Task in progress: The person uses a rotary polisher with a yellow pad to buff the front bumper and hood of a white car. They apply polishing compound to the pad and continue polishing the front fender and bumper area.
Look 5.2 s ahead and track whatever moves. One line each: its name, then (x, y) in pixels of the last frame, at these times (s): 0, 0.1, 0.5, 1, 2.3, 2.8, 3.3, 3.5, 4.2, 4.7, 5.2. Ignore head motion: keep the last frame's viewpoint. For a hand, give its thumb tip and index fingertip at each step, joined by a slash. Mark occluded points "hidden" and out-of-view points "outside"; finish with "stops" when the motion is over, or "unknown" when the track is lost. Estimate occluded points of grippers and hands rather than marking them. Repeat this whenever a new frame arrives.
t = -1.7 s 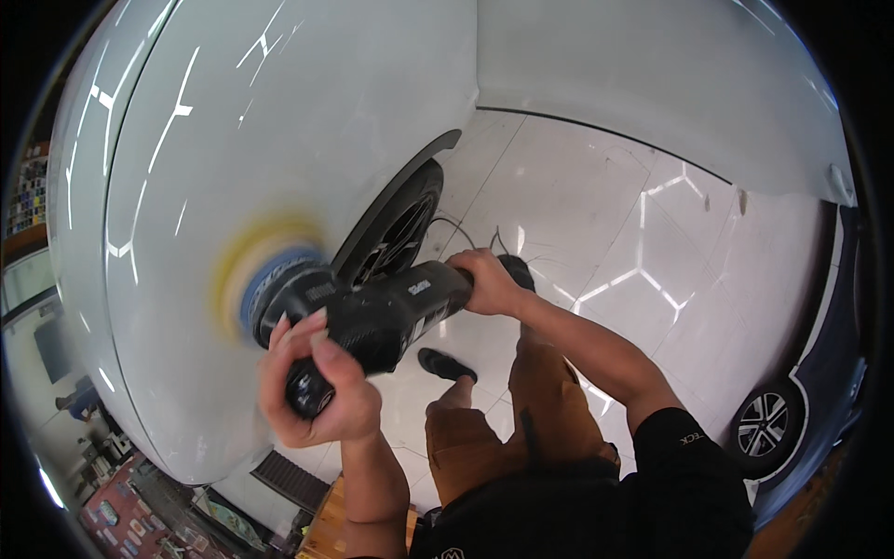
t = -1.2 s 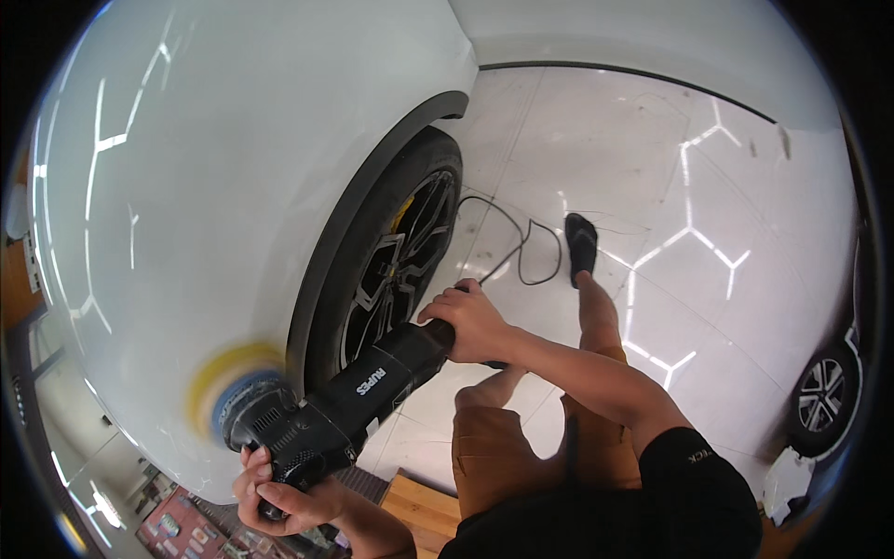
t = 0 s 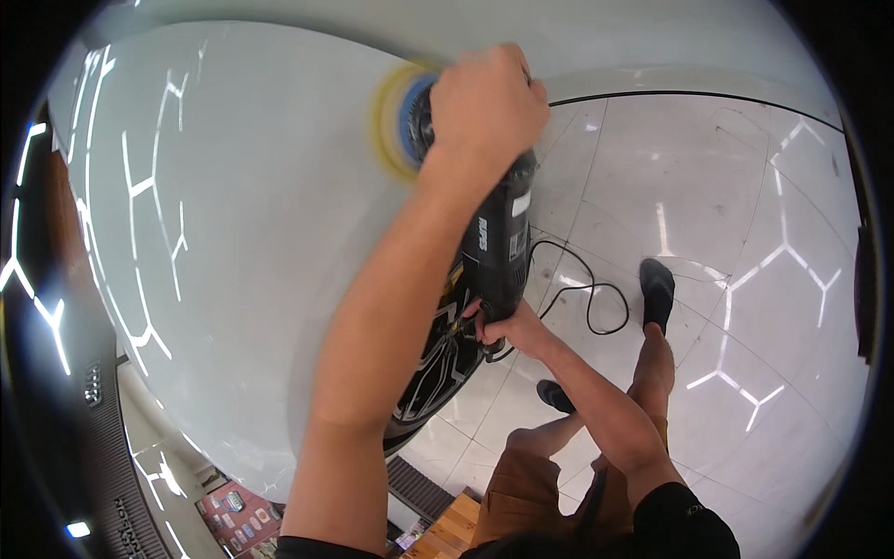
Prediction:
black rotary polisher: (499, 210) (486, 207) (375, 292) (271, 410) (339, 502) (304, 485) (337, 505) (346, 502) (362, 455) (375, 429) (364, 479)
yellow foam polishing pad: (398, 120) (370, 112) (210, 162) (199, 347) (306, 481) (281, 445) (308, 482) (317, 481) (328, 438) (335, 417) (338, 468)
left hand: (536, 87)/(520, 84) (520, 65)/(505, 64) (136, 106)/(145, 108) (124, 393)/(142, 399) (320, 508)/(324, 506) (274, 504)/(279, 507) (328, 508)/(329, 505) (344, 505)/(346, 502) (349, 489)/(351, 488) (358, 476)/(361, 474) (358, 488)/(361, 487)
right hand: (485, 338)/(469, 317) (480, 340)/(464, 319) (472, 342)/(459, 318) (466, 438)/(471, 426) (375, 504)/(351, 478) (387, 496)/(366, 459) (357, 516)/(339, 489) (356, 512)/(338, 486) (404, 418)/(369, 391) (440, 367)/(400, 347) (381, 480)/(357, 455)

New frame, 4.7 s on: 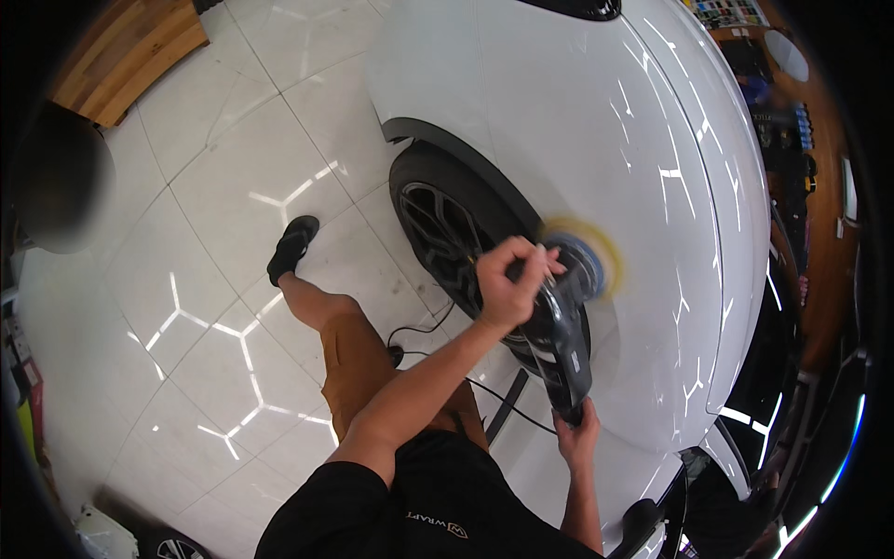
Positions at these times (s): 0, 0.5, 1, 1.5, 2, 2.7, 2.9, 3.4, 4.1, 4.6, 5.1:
black rotary polisher: (559, 328) (513, 215) (585, 311) (541, 293) (532, 272) (530, 277) (526, 282) (529, 283) (538, 304) (622, 328) (566, 270)
yellow foam polishing pad: (584, 252) (529, 129) (590, 217) (558, 198) (551, 184) (554, 185) (551, 191) (548, 191) (557, 210) (639, 288) (596, 170)
left hand: (538, 249)/(540, 264) (461, 97)/(467, 119) (544, 181)/(545, 201) (500, 162)/(507, 179) (485, 145)/(491, 165) (483, 143)/(490, 162) (483, 151)/(488, 169) (480, 154)/(486, 171) (515, 174)/(509, 184) (680, 313)/(671, 301) (589, 131)/(582, 138)
right hand: (557, 413)/(576, 393) (549, 364)/(570, 326) (593, 448)/(612, 416) (566, 439)/(585, 404) (571, 432)/(590, 392) (568, 436)/(584, 394) (566, 441)/(581, 406) (569, 434)/(584, 403) (557, 444)/(571, 414) (526, 442)/(536, 430) (526, 400)/(542, 382)

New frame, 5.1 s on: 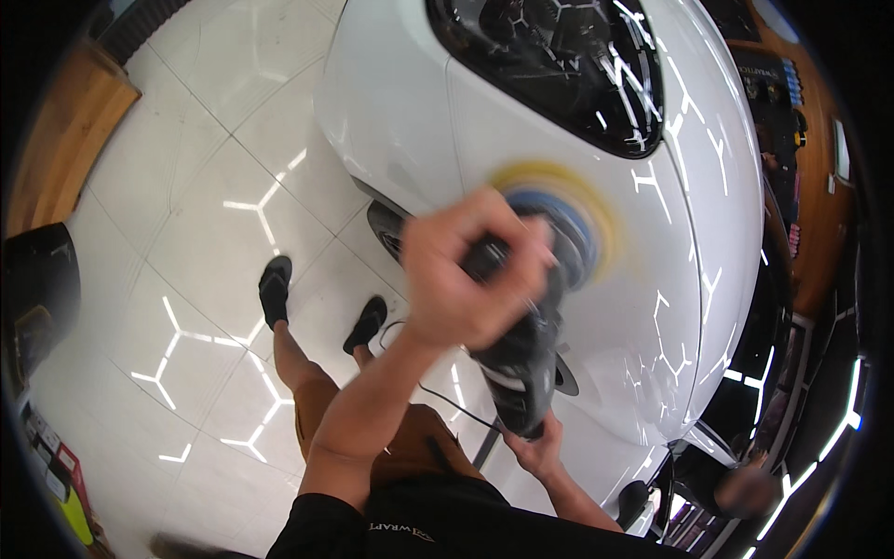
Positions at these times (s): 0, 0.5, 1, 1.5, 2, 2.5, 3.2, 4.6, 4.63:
black rotary polisher: (520, 335) (374, 194) (131, 206) hidden hidden hidden hidden outside outside
yellow foam polishing pad: (553, 215) (379, 95) (133, 89) hidden hidden hidden hidden outside outside
left hand: (529, 234)/(519, 249) (299, 78)/(294, 97) (59, 140)/(63, 155) unknown
right hand: (501, 426)/(515, 407) (436, 338)/(467, 268) (248, 327)/(254, 264) outside unknown

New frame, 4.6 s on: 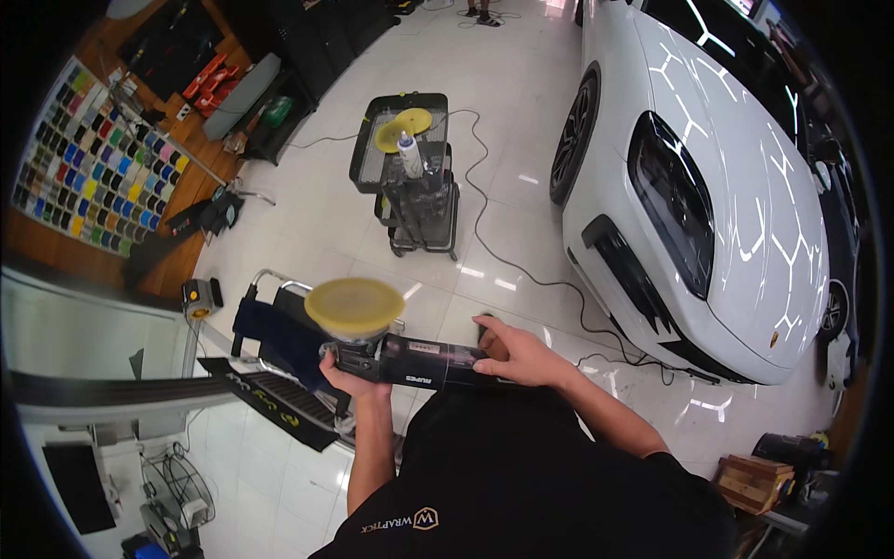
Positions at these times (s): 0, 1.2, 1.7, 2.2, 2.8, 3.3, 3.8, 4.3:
black rotary polisher: (415, 362) (357, 198) (354, 180) (350, 228) (317, 224) (344, 216) (330, 198) (322, 186)
yellow foam polishing pad: (355, 305) (349, 150) (351, 121) (329, 170) (282, 181) (330, 171) (338, 156) (326, 134)
white polishing compound bottle: (411, 155) (411, 155) (411, 155) (411, 155) (423, 164) (446, 179) (421, 153) (421, 153)
left hand: (327, 351)/(348, 319) (316, 178)/(337, 171) (321, 140)/(347, 137) (303, 188)/(329, 181) (264, 199)/(288, 189) (300, 179)/(322, 173) (309, 161)/(338, 156) (303, 159)/(330, 150)
right hand: (477, 368)/(478, 325) (365, 212)/(394, 191) (364, 209)/(403, 215) (417, 178)/(408, 205) (434, 154)/(424, 156) (456, 176)/(437, 178) (325, 144)/(334, 121) (311, 153)/(328, 126)

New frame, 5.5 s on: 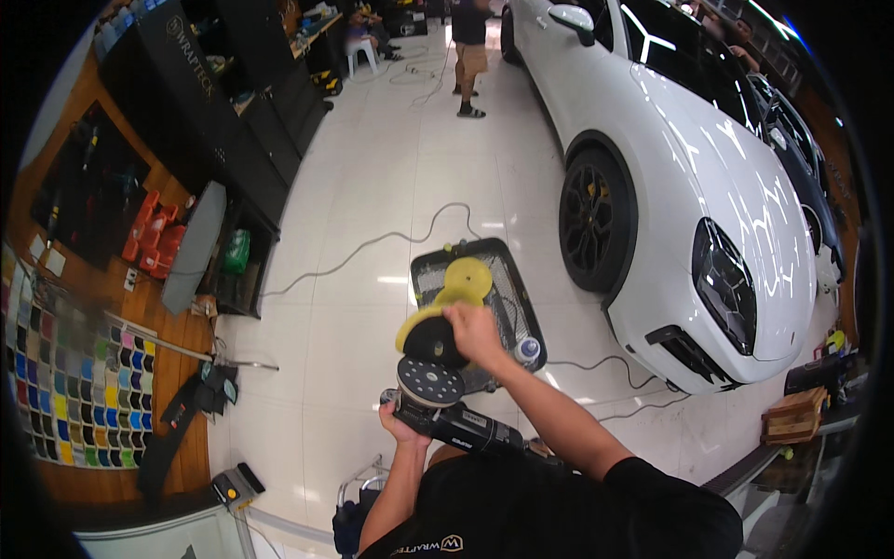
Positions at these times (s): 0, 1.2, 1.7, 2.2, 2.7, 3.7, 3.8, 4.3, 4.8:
black rotary polisher: (454, 425) (413, 477) (491, 440) (587, 448) (666, 465) (679, 429) (690, 428) (702, 422) (710, 418)
yellow foam polishing pad: (430, 335) (482, 368) stops
yellow foam polishing pad: (455, 300) (467, 321) (537, 352) (623, 406) (668, 435) (657, 397) (668, 396) (685, 397) (689, 399)
left hand: (387, 402)/(410, 379) (343, 478)/(355, 454) (425, 409)/(452, 385) (551, 416)/(571, 407) (617, 424)/(601, 393) (643, 376)/(648, 387) (652, 377)/(655, 387) (663, 384)/(661, 382) (661, 375)/(671, 378)
right hand: (452, 306)/(452, 313) (461, 345)/(459, 309) (546, 390)/(544, 341) (608, 482)/(629, 449) (656, 488)/(665, 456) (681, 446)/(671, 427) (693, 443)/(680, 425) (709, 428)/(693, 420) (716, 423)/(702, 416)

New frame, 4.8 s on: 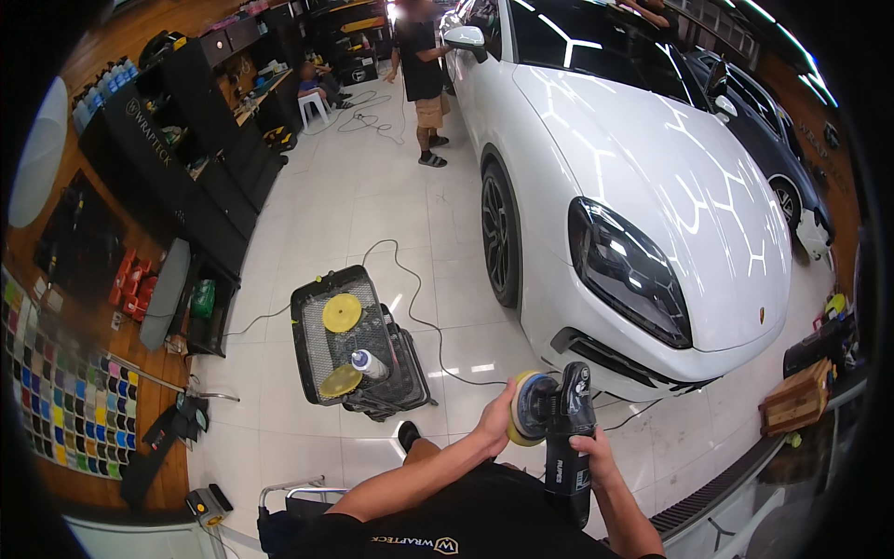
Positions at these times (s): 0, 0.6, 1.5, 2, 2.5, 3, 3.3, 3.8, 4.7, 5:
black rotary polisher: (568, 433) (576, 433) (588, 433) (580, 435) (557, 435) (556, 431) (555, 430) (550, 433) (541, 421) (513, 410)
yellow foam polishing pad: (524, 408) (517, 406) (510, 396) (456, 390) (494, 408) (498, 404) (495, 403) (492, 406) (473, 398) (447, 381)
left hand: (510, 382)/(535, 386) (489, 380)/(529, 386) (505, 397)/(518, 382) (426, 383)/(447, 376) (458, 395)/(498, 388) (467, 390)/(507, 386) (464, 391)/(503, 385) (462, 394)/(499, 387) (438, 386)/(473, 376) (413, 376)/(442, 363)
right hand: (573, 439)/(560, 430) (586, 448)/(568, 427) (612, 451)/(571, 436) (593, 460)/(568, 433) (558, 466)/(550, 434) (558, 460)/(551, 427) (556, 459)/(549, 427) (551, 459)/(544, 431) (544, 454)/(537, 422) (515, 444)/(508, 412)

